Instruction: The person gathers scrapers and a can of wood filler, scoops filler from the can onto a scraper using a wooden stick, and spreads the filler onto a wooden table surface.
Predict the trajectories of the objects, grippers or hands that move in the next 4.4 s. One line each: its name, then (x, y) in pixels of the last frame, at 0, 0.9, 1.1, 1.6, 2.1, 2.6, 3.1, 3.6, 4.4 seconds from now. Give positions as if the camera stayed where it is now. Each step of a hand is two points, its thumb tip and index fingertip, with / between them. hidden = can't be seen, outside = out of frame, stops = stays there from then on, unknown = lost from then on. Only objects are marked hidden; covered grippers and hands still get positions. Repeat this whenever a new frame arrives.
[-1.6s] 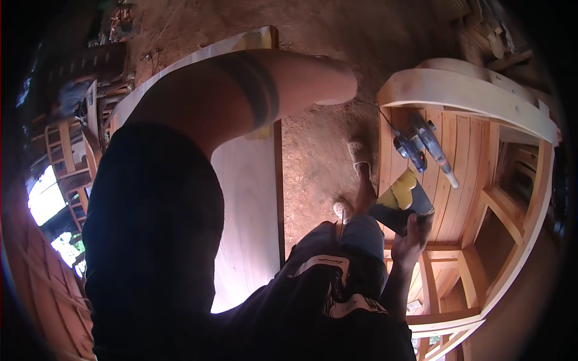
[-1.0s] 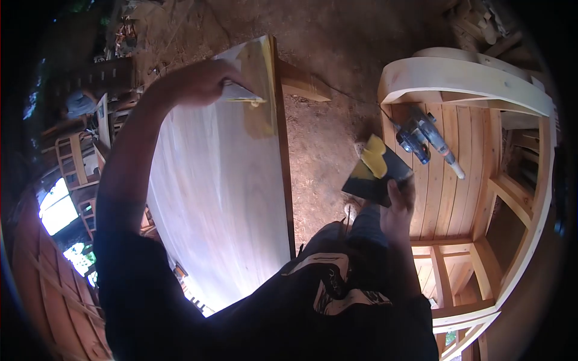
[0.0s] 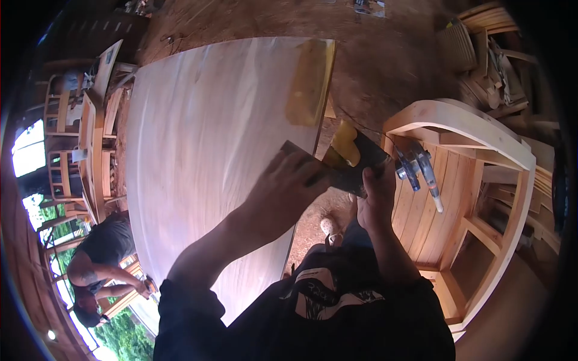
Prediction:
metal scraper blade: (312, 165) (301, 76) (318, 32) (312, 78) (285, 148) (272, 228) (270, 198) (277, 215) (268, 267)
wide dark scraper with yellow filler: (355, 158) (402, 158) (400, 160) (367, 186) (355, 225) (349, 289) (361, 295) (371, 271) (344, 288)
left hand: (294, 188)/(327, 179) (287, 82)/(312, 74) (306, 36)/(327, 35) (312, 83)/(322, 80) (289, 164)/(302, 161) (278, 239)/(286, 235) (268, 212)/(283, 202) (274, 220)/(289, 216) (266, 277)/(280, 271)
right hand: (365, 169)/(374, 154) (415, 163)/(415, 152) (413, 165)/(415, 155) (377, 195)/(383, 184) (363, 238)/(369, 225) (354, 296)/(362, 286) (367, 303)/(374, 293) (379, 279)/(385, 270) (352, 297)/(359, 284)

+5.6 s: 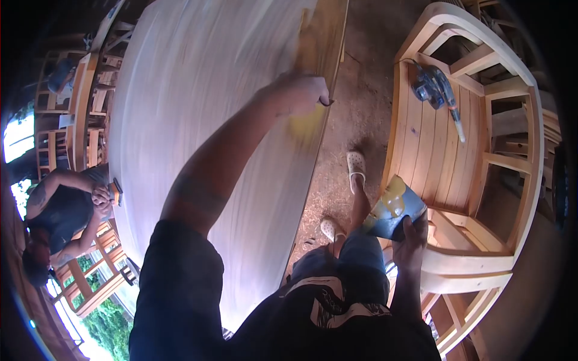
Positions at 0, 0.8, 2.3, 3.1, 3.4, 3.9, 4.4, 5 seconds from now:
metal scraper blade: (312, 95) (273, 175) (273, 251) (282, 221) (249, 264) (259, 325) (258, 269) (257, 94)
wide dark scraper with yellow filler: (394, 209) (386, 246) (382, 259) (387, 257) (366, 264) (305, 294) (347, 241) (332, 53)
left hand: (306, 100)/(325, 99) (267, 184)/(299, 172) (271, 268)/(289, 256) (274, 230)/(294, 224) (252, 274)/(262, 260) (260, 327)/(256, 334) (268, 287)/(262, 276) (274, 158)/(262, 94)
right hand: (407, 218)/(412, 200) (396, 256)/(405, 237) (393, 269)/(398, 253) (399, 267)/(406, 250) (380, 276)/(386, 256) (319, 308)/(325, 287) (365, 264)/(373, 229) (350, 41)/(341, 29)

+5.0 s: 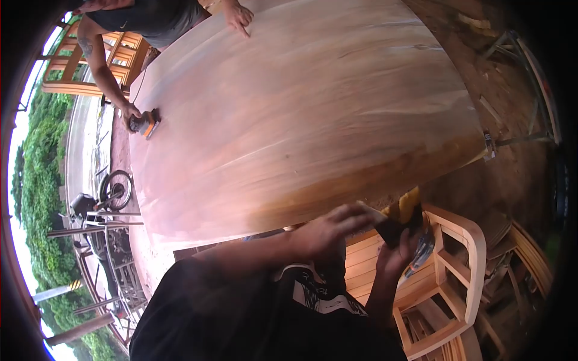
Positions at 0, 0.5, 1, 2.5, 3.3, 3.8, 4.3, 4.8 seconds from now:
metal scraper blade: (368, 213) (339, 194) (298, 176) (477, 126) (489, 135) (488, 136) (486, 137) (481, 130)
wide dark scraper with yellow filler: (400, 219) (392, 220) (367, 202) (465, 209) (463, 212) (463, 213) (462, 219) (457, 222)
left hand: (343, 234)/(370, 219) (317, 219)/(342, 199) (293, 198)/(313, 190) (470, 125)/(476, 135) (487, 146)/(489, 146) (478, 119)/(479, 117) (483, 133)/(487, 147) (475, 122)/(481, 138)
right hand: (408, 230)/(416, 214) (396, 231)/(410, 215) (375, 216)/(390, 203) (471, 218)/(468, 217) (469, 220)/(466, 221) (468, 223)/(467, 222) (467, 227)/(465, 226) (462, 230)/(462, 229)

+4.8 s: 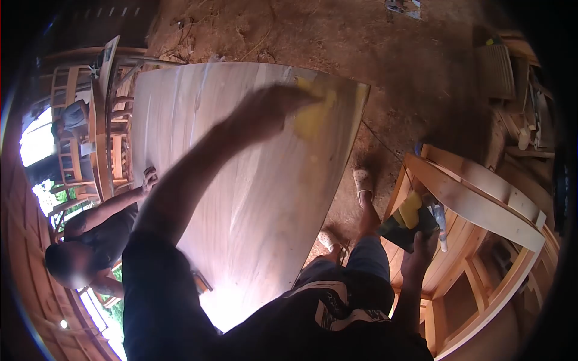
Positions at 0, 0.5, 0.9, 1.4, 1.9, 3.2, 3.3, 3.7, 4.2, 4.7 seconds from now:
metal scraper blade: (303, 97) (295, 162) (259, 259) (323, 89) (276, 234) (244, 295) (242, 300) (256, 267) (244, 309) (251, 294)
wide dark scraper with yellow filler: (409, 223) (390, 256) (350, 283) (368, 267) (363, 265) (314, 301) (311, 309) (313, 317) (306, 327) (315, 331)
left hand: (279, 111)/(317, 104) (281, 170)/(304, 163) (257, 270)/(271, 265) (312, 99)/(331, 93) (269, 246)/(284, 242) (248, 305)/(255, 302) (244, 305)/(254, 302) (253, 272)/(261, 267) (245, 316)/(252, 313) (248, 299)/(259, 297)
right hand: (420, 233)/(429, 217) (396, 266)/(407, 254) (356, 293)/(365, 277) (375, 276)/(386, 260) (372, 276)/(383, 259) (318, 315)/(328, 303) (315, 322)/(326, 310) (316, 328)/(325, 317) (310, 336)/(316, 326) (319, 340)/(325, 333)

